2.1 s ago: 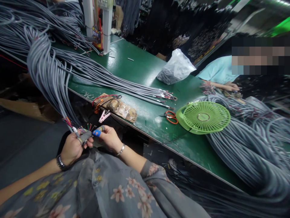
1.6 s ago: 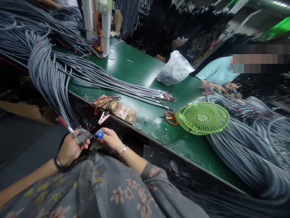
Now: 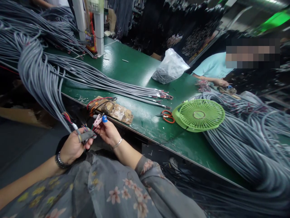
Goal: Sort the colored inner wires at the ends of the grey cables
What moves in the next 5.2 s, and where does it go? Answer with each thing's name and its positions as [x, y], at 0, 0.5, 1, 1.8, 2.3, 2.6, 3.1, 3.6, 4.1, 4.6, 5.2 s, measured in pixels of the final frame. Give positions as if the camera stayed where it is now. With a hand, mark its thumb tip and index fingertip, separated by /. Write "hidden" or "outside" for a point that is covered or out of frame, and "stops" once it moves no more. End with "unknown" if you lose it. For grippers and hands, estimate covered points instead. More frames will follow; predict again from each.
grey cable with colored inner wires: [78, 133] [76, 136] [76, 134] [77, 138] [80, 139] [79, 139] [76, 140] [75, 132] [78, 133] [78, 140] [72, 138]
left hand: [97, 135]/[91, 136] [96, 137]/[90, 138] [95, 135]/[88, 135] [94, 138]/[88, 140] [95, 138]/[89, 142] [94, 139]/[89, 143] [94, 139]/[88, 140] [94, 133]/[88, 132] [95, 134]/[89, 134] [95, 139]/[89, 141] [91, 138]/[86, 137]
right hand: [98, 110]/[95, 119] [100, 109]/[95, 119] [100, 109]/[96, 118] [88, 125]/[93, 130] [82, 135]/[93, 134] [82, 134]/[93, 134] [95, 122]/[100, 127] [101, 110]/[98, 123] [100, 107]/[94, 118] [86, 136]/[93, 134] [96, 118]/[99, 126]

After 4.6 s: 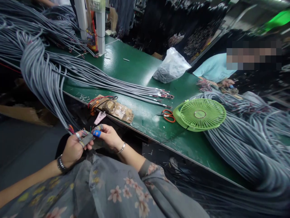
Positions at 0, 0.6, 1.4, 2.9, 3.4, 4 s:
grey cable with colored inner wires: [79, 138] [73, 136] [79, 131] [75, 135] [71, 133] [78, 130]
left hand: [96, 137]/[90, 139] [92, 136]/[87, 135] [97, 131]/[91, 132] [91, 133]/[85, 134] [90, 129]/[84, 132] [94, 129]/[88, 131]
right hand: [87, 134]/[94, 133] [97, 117]/[100, 124] [102, 107]/[95, 119] [87, 130]/[94, 130] [96, 117]/[98, 126] [99, 107]/[97, 119]

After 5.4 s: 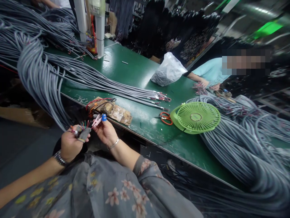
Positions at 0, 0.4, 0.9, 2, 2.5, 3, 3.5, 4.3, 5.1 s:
grey cable with colored inner wires: hidden hidden [65, 147] [67, 143] [65, 141] [66, 145] [66, 143] [64, 140] [63, 140]
left hand: [91, 131]/[88, 134] [90, 134]/[87, 137] [94, 145]/[94, 146] [98, 143]/[93, 144] [98, 140]/[92, 143] [99, 145]/[94, 148] [98, 140]/[93, 145] [94, 141]/[88, 143] [95, 142]/[88, 146]
right hand: [99, 108]/[96, 118] [103, 113]/[100, 123] [88, 142]/[95, 140] [89, 139]/[98, 140] [85, 141]/[95, 138] [85, 140]/[95, 140] [86, 137]/[95, 139] [85, 141]/[95, 141] [82, 138]/[93, 138]

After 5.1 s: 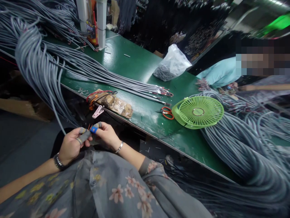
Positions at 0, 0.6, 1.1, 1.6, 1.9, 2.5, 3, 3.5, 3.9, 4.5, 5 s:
grey cable with colored inner wires: [63, 131] [63, 128] [64, 122] [65, 121] [66, 122] [64, 126] [66, 125] [65, 126] [64, 124] stops
left hand: [95, 133]/[89, 137] [89, 132]/[83, 134] [92, 128]/[88, 128] [93, 126]/[88, 129] [95, 128]/[89, 130] [96, 131]/[87, 133] [95, 127]/[90, 129] [94, 131]/[88, 132] [91, 127]/[87, 128] stops
right hand: [82, 129]/[93, 130] [93, 121]/[97, 127] [97, 106]/[94, 119] [101, 105]/[95, 117] [99, 101]/[95, 113] [97, 104]/[94, 115] [97, 103]/[94, 112] [101, 102]/[95, 115] [97, 106]/[97, 116] [100, 101]/[94, 112] [98, 102]/[94, 112]

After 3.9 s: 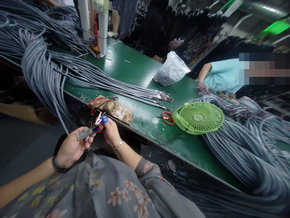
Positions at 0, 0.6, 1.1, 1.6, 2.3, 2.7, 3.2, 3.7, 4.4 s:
left hand: [93, 134]/[88, 135] [94, 133]/[89, 135] [95, 134]/[89, 134] [96, 131]/[89, 132] [98, 133]/[91, 134] [96, 135]/[89, 135] [96, 130]/[89, 132] [95, 134]/[87, 137] [99, 138]/[93, 141]
right hand: [99, 112]/[98, 122] [101, 107]/[96, 117] [100, 108]/[95, 118] [100, 107]/[95, 116] [101, 107]/[96, 115] [102, 107]/[96, 117] [99, 109]/[95, 117] [95, 128]/[93, 130] [88, 135]/[95, 135]

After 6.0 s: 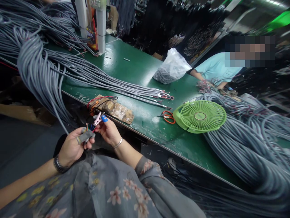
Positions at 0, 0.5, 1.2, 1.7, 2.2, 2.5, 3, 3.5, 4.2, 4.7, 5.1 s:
right hand: [98, 110]/[95, 119] [98, 109]/[94, 117] [99, 110]/[94, 119] [86, 134]/[94, 132] [90, 132]/[95, 133] [100, 115]/[97, 126] [99, 108]/[95, 119] [92, 131]/[94, 132] [98, 112]/[95, 124] [99, 106]/[94, 118] [102, 108]/[94, 119]

